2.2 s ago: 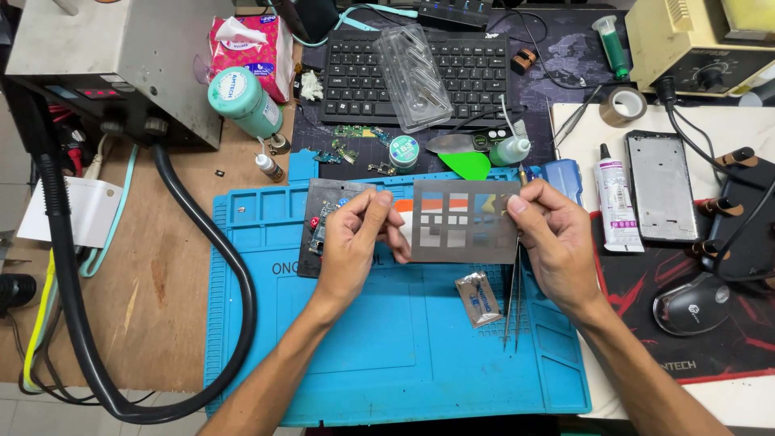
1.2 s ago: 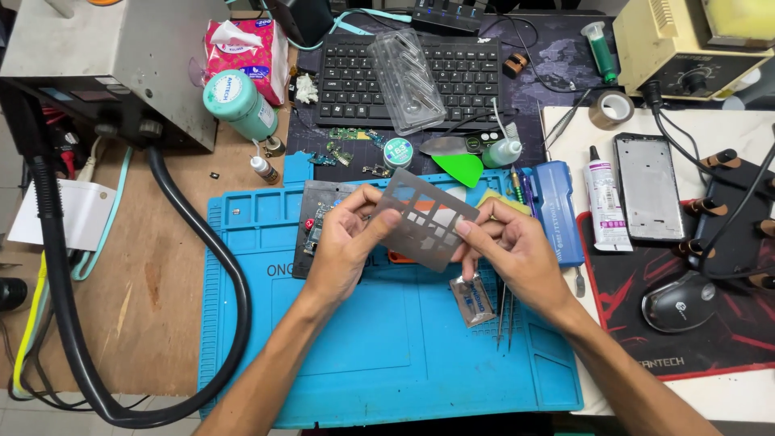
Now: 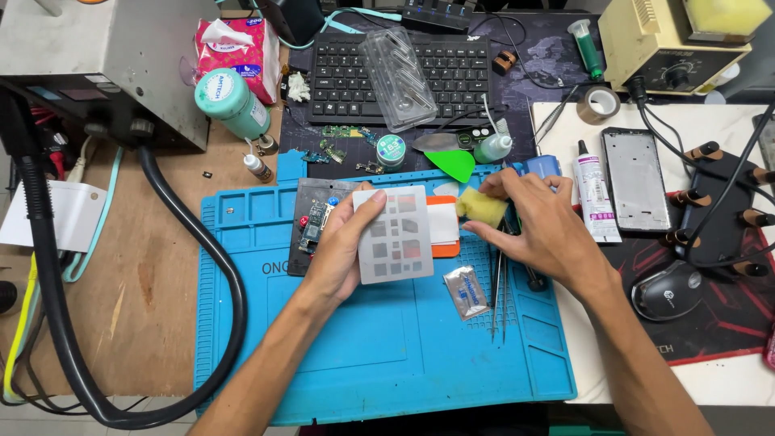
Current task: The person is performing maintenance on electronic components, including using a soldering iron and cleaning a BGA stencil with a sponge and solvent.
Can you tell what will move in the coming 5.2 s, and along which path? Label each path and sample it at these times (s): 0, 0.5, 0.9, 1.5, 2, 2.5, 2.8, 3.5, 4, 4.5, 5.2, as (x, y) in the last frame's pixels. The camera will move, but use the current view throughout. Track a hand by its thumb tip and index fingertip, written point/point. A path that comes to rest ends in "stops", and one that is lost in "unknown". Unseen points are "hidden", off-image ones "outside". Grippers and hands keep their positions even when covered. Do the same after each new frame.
small yellow sponge: (482, 207) (476, 206) (475, 205) (469, 207) (465, 216) (465, 212) (466, 209) (548, 149) (506, 137) (498, 239) (477, 253)
translucent green solvent squeeze bottle: (493, 148) (493, 148) (493, 148) (493, 148) (493, 148) (493, 148) (493, 148) (493, 148) (482, 138) (473, 246) (444, 258)
left hand: (383, 196)/(380, 213) (397, 212)/(387, 205) (400, 206)/(394, 200) (402, 209)/(401, 203) (401, 210)/(400, 206) (400, 208)/(406, 203) (401, 221)/(413, 201) (383, 210)/(423, 212) (339, 182)/(418, 202) (360, 186)/(423, 196) (370, 193)/(430, 199)
right hand: (471, 226)/(482, 194) (488, 203)/(481, 178) (493, 194)/(481, 178) (476, 223)/(459, 171) (466, 229)/(461, 194) (468, 217)/(455, 194) (471, 216)/(459, 180) (522, 164)/(538, 139) (485, 154)/(496, 126) (472, 251)/(494, 254) (446, 261)/(471, 268)

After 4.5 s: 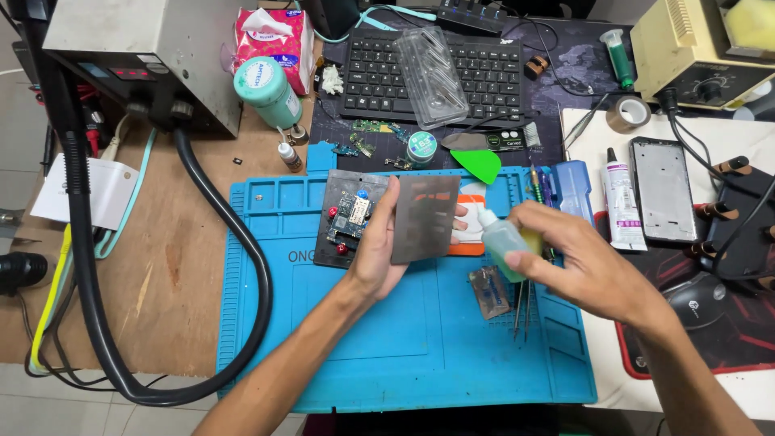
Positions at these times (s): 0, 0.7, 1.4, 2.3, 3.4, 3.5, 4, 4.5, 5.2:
metal BGA stencil: (425, 219) (436, 230) (420, 218) (426, 223) (428, 244) (431, 245) (433, 253) (432, 259) (428, 247)
small yellow sponge: (530, 242) (508, 254) (529, 276) (538, 156) (424, 209) (426, 204) (443, 202) (427, 211) (439, 202)
translucent green solvent squeeze bottle: (506, 247) (477, 258) (499, 280) (519, 150) (529, 136) stops
left hand: (394, 181)/(454, 195) (402, 189)/(461, 199) (375, 181)/(448, 182) (385, 176)/(452, 179) (410, 189)/(461, 177) (413, 188)/(463, 175) (408, 188)/(473, 200) (403, 196)/(476, 195) (385, 179)/(465, 195)
right hand: (505, 252)/(525, 257) (477, 261)/(501, 269) (503, 282)/(523, 289) (515, 168)/(523, 145) (435, 226)/(424, 214) (425, 224)/(415, 210) (449, 212)/(445, 200) (429, 220)/(424, 211) (437, 210)/(439, 193)

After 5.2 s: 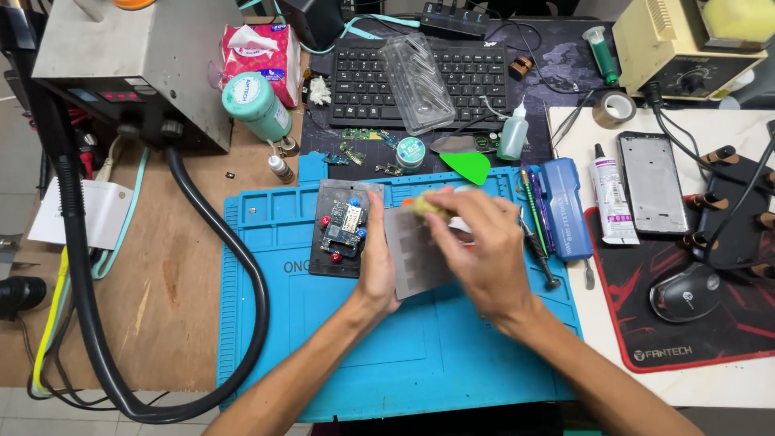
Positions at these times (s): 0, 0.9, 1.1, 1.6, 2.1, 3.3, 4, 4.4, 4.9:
metal BGA stencil: (419, 251) (414, 257) (412, 248) (418, 249) (415, 251) (383, 224) (400, 236) (402, 246) (401, 249)
small yellow sponge: (426, 206) (399, 217) (472, 177) (433, 210) (413, 211) (391, 263) (383, 246) (376, 223) (379, 244)
left hand: (372, 185)/(453, 198) (369, 199)/(448, 187) (353, 190)/(450, 182) (357, 196)/(456, 195) (376, 197)/(462, 207) (319, 182)/(410, 168) (355, 189)/(440, 186) (361, 186)/(453, 194) (350, 190)/(447, 197)
right hand: (425, 214)/(426, 197) (400, 224)/(396, 217) (472, 186)/(470, 177) (438, 220)/(434, 205) (418, 215)/(414, 212) (399, 279)/(390, 271) (387, 258)/(380, 255) (373, 234)/(369, 226) (381, 258)/(375, 254)

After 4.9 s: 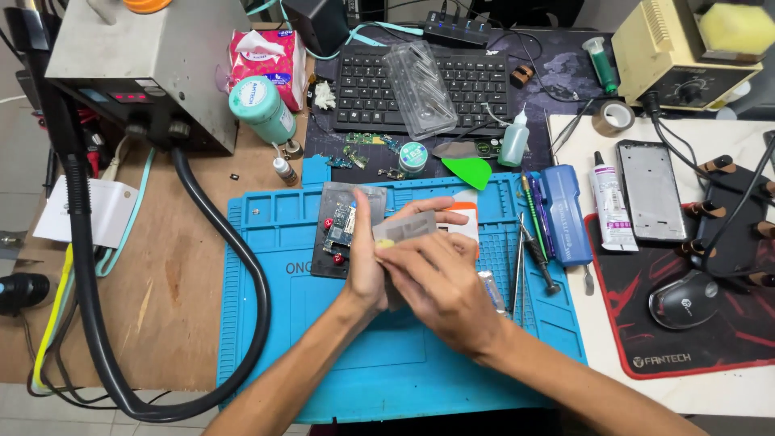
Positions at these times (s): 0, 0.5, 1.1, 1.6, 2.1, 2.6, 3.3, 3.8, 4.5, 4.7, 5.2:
metal BGA stencil: (406, 252) (385, 237) (394, 239) (400, 247) (401, 246) (378, 240) (320, 372) (358, 349) (399, 145) (422, 167) (419, 173)
small yellow sponge: (385, 246) (397, 259) (376, 247) (490, 219) stops
left hand: (357, 193)/(451, 201) (321, 179)/(403, 167) (330, 185)/(427, 181) (342, 183)/(435, 173) (335, 186)/(432, 166) (387, 192)/(392, 200) (327, 172)/(355, 186) (358, 176)/(376, 177) (374, 184)/(372, 189) (391, 195)/(383, 201) (392, 201)/(382, 208)
right hand: (387, 259)/(381, 255) (402, 273)/(395, 266) (380, 266)/(371, 259) (494, 207)/(495, 175) (446, 250)/(462, 235) (414, 218)/(427, 200) (340, 383)/(338, 338) (372, 312)/(360, 312) (462, 194)/(464, 162) (449, 208)/(502, 125) (438, 216)/(556, 104)

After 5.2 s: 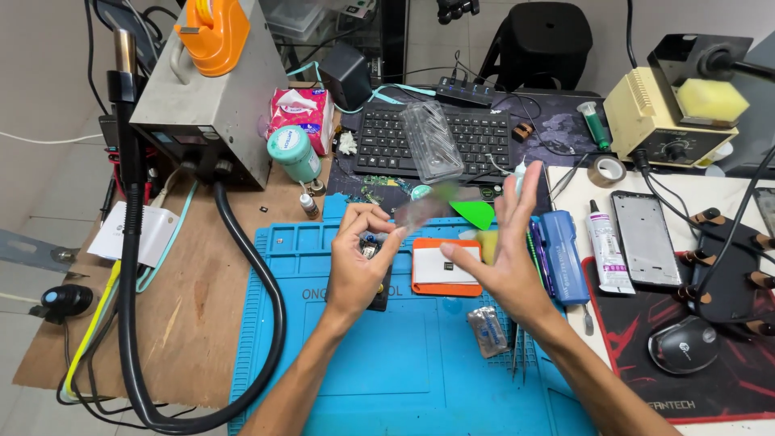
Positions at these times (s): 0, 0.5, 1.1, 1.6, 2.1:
metal BGA stencil: (426, 206) (461, 223) (452, 231) (450, 221) (451, 231)
left hand: (402, 229)/(393, 235) (428, 250)/(431, 250) (419, 240)/(412, 247) (424, 245)/(415, 252) (426, 247)/(413, 254)
right hand: (442, 243)/(544, 151) (474, 225)/(482, 186) (477, 230)/(480, 198) (473, 225)/(484, 196) (430, 267)/(506, 176)

